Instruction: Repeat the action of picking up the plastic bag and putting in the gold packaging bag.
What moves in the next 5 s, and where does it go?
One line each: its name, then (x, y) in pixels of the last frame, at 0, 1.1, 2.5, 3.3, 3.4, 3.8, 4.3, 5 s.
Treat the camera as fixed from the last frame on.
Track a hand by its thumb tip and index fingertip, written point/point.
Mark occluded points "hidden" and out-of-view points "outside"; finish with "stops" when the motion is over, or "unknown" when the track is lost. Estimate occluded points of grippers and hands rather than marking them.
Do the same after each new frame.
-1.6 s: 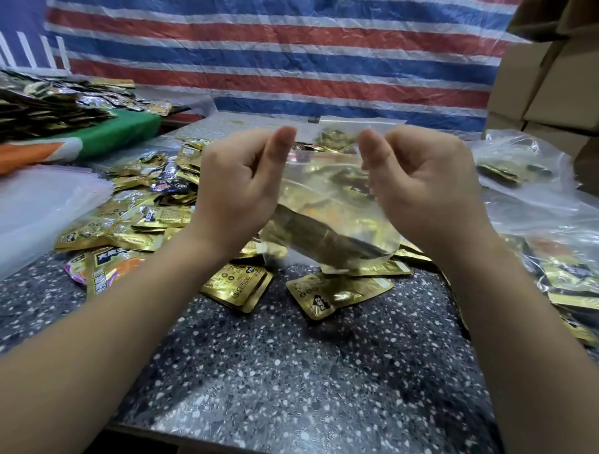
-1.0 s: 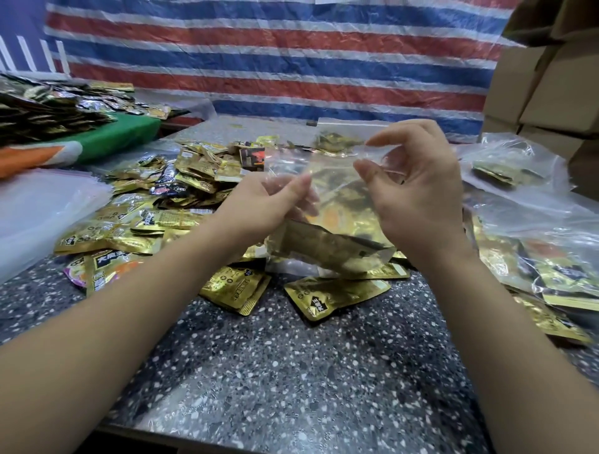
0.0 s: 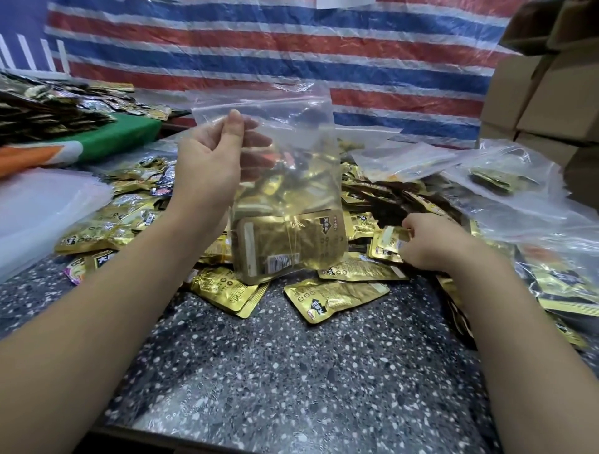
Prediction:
clear zip bag holding gold packets: (284, 185) (281, 193) (284, 204) (281, 207) (280, 211) (279, 216) (283, 219) (285, 226)
gold packets with orange picture: (391, 243) (380, 196) (407, 183) (364, 210) (359, 214) (357, 236) (356, 239) (382, 212)
gold packet with orange print and black logo: hidden (423, 253) (369, 242) stops
left hand: (235, 114)/(260, 132) (234, 114)/(262, 135) (244, 123)/(270, 140) (250, 133)/(256, 129) (253, 143)/(224, 97) (246, 143)/(225, 64) (252, 147)/(260, 123) (273, 153)/(273, 155)
right hand: (407, 246)/(403, 225) (400, 169)/(375, 205) (393, 164)/(399, 162) (360, 184)/(353, 187) (352, 193)/(353, 185) (350, 204)/(378, 153) (354, 200)/(366, 178) (407, 176)/(385, 183)

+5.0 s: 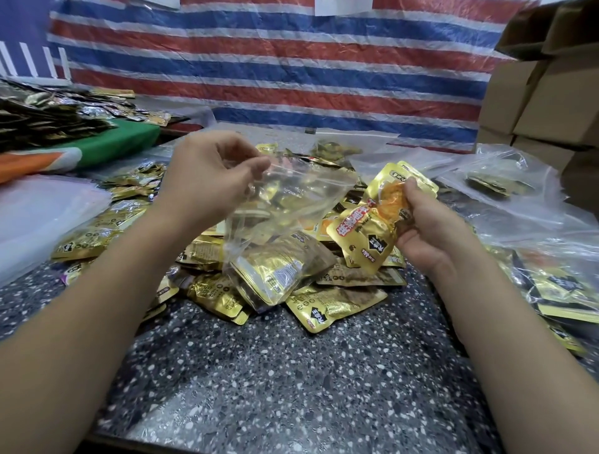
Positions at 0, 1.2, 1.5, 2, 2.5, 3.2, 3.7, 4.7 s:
clear zip bag holding gold packets: (281, 232) (282, 256) (279, 255) (282, 254) (288, 253) (288, 253) (288, 254) (293, 250)
gold packets with orange picture: (379, 217) (376, 161) (348, 175) (339, 198) (337, 207) (333, 212) (332, 208) (340, 211)
left hand: (268, 159)/(268, 161) (282, 207)/(300, 202) (283, 198)/(305, 187) (293, 193)/(302, 197) (300, 185)/(300, 170) (298, 182)/(308, 154) (295, 181)/(312, 155) (295, 171)/(305, 178)
right hand: (404, 181)/(382, 188) (378, 164)/(370, 149) (337, 183)/(348, 151) (334, 209)/(326, 168) (334, 214)/(315, 187) (332, 217)/(321, 151) (337, 219)/(336, 129) (353, 216)/(329, 176)

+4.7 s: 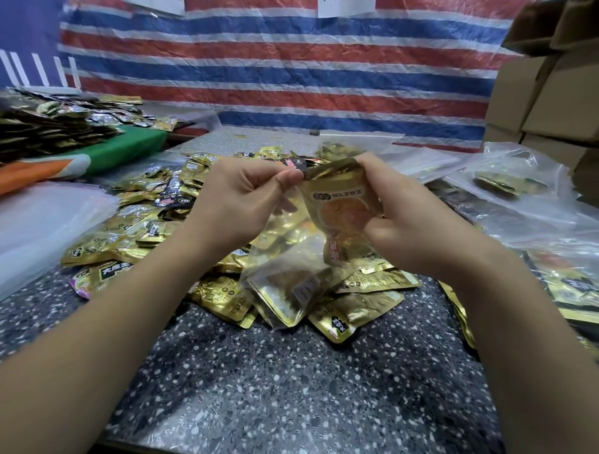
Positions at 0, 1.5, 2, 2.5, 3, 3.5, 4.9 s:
clear zip bag holding gold packets: (298, 253) (310, 206) (311, 221) (318, 242) (328, 256) (322, 275) (321, 275)
gold packets with orange picture: (344, 213) (308, 200) (313, 259) (318, 269) (330, 270) (311, 278) (309, 277)
left hand: (299, 175)/(309, 181) (222, 100)/(248, 118) (230, 94)/(257, 114) (273, 134)/(295, 157) (275, 150)/(299, 164) (316, 190)/(329, 194) (308, 190)/(314, 193)
right hand: (358, 218)/(333, 179) (356, 174)/(341, 183) (344, 174)/(341, 186) (357, 176)/(346, 199) (380, 164)/(373, 165) (324, 200)/(324, 161) (307, 193)/(311, 200)

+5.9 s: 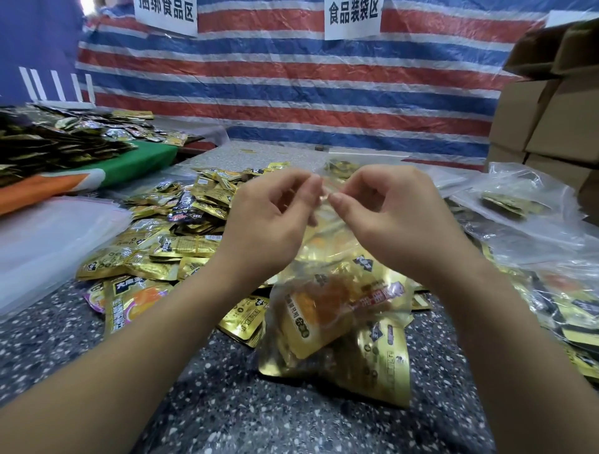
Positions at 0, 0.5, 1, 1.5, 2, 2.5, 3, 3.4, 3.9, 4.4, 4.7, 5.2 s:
clear zip bag holding gold packets: (335, 295) (377, 265) (365, 276) (363, 278) (358, 279) (355, 278) (349, 263) (288, 215) (285, 236) (313, 229) (328, 236) (346, 226)
gold packets with orange picture: (339, 302) (377, 299) (368, 296) (368, 294) (365, 294) (358, 297) (345, 291) (282, 243) (285, 254) (304, 260) (324, 251) (336, 236)
left hand: (315, 180)/(323, 194) (342, 95)/(353, 126) (341, 133)/(348, 155) (341, 144)/(346, 164) (336, 152)/(347, 167) (324, 137)/(332, 161) (295, 125)/(307, 149) (202, 104)/(216, 123) (239, 127)/(254, 143) (259, 129)/(271, 145) (274, 137)/(286, 165) (304, 184)/(310, 207)
right hand: (327, 193)/(336, 212) (362, 112)/(362, 139) (341, 147)/(350, 166) (345, 153)/(347, 167) (342, 163)/(341, 177) (338, 154)/(343, 173) (403, 183)/(411, 193) (480, 192)/(471, 193) (395, 220)/(393, 244) (319, 258)/(320, 251) (353, 222)/(346, 247) (356, 226)/(344, 244)

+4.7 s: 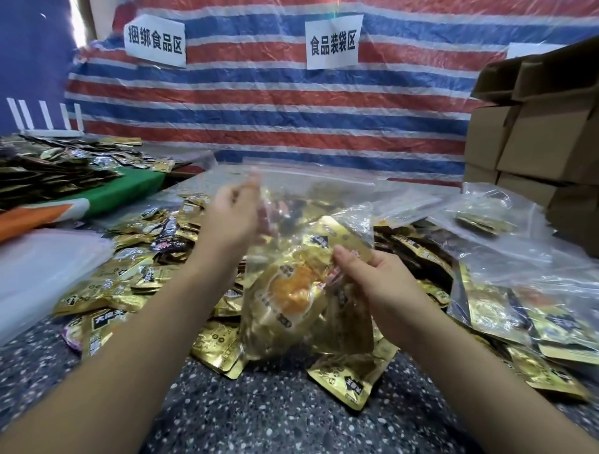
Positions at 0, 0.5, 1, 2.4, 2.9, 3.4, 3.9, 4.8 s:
clear zip bag holding gold packets: (307, 262) (325, 251) (412, 170) (379, 197) stops
gold packets with orange picture: (304, 276) (316, 260) (392, 162) (392, 193) stops
empty clear zip bag: hidden hidden hidden hidden hidden hidden (76, 260) (163, 230)
flat gold packet with black logo: (353, 374) (353, 374) (353, 374) (371, 369) (339, 327) (305, 324) stops
flat gold packet: (361, 323) (361, 323) (361, 323) (392, 315) (357, 312) (334, 308) stops
gold packet with orange print and black logo: (376, 300) (376, 300) (376, 300) (376, 300) (373, 294) (364, 293) hidden hidden
left hand: (252, 170)/(266, 194) (284, 211)/(291, 233) (277, 209)/(278, 210) (395, 373)/(397, 318) (348, 331)/(357, 295) (314, 274)/(314, 262) (116, 219)/(93, 236) (206, 194)/(208, 196)
right hand: (330, 247)/(324, 272) (334, 251)/(324, 268) (392, 164)/(378, 164) (396, 206)/(398, 235) (394, 250)/(397, 282) (375, 248)/(371, 267) (351, 249)/(366, 290) (343, 255)/(352, 294)

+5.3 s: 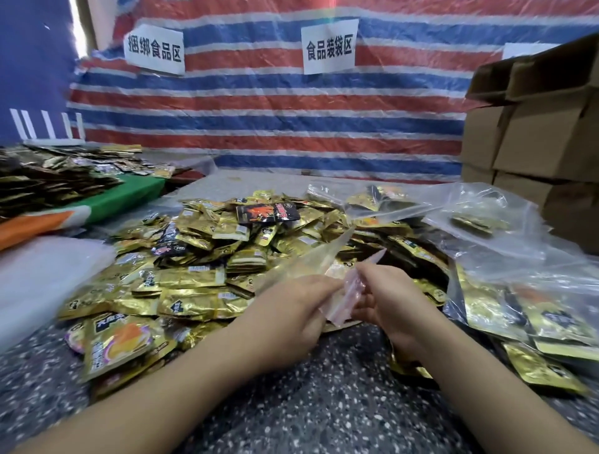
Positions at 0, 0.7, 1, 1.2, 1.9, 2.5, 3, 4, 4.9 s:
empty clear zip bag: (323, 271) (320, 273) (329, 298) (335, 294) (336, 293) (332, 276) (357, 287) (316, 273) (348, 332)
banded bundle of gold packets: (410, 363) (410, 363) (410, 363) (410, 363) (410, 363) (410, 363) (410, 363) (414, 342) (392, 223)
left hand: (332, 305)/(352, 271) (333, 282)/(320, 294) (329, 284)/(323, 293) (335, 297)/(320, 305) (327, 299)/(323, 317) (300, 257)/(295, 266) (363, 339)/(336, 314) (282, 228)/(259, 256) (334, 299)/(294, 303)
right hand: (352, 270)/(342, 281) (332, 268)/(322, 275) (332, 276)/(328, 285) (326, 278)/(323, 290) (320, 287)/(318, 302) (367, 263)/(385, 282) (363, 260)/(381, 282) (382, 325)/(422, 315) (407, 213)/(395, 203)

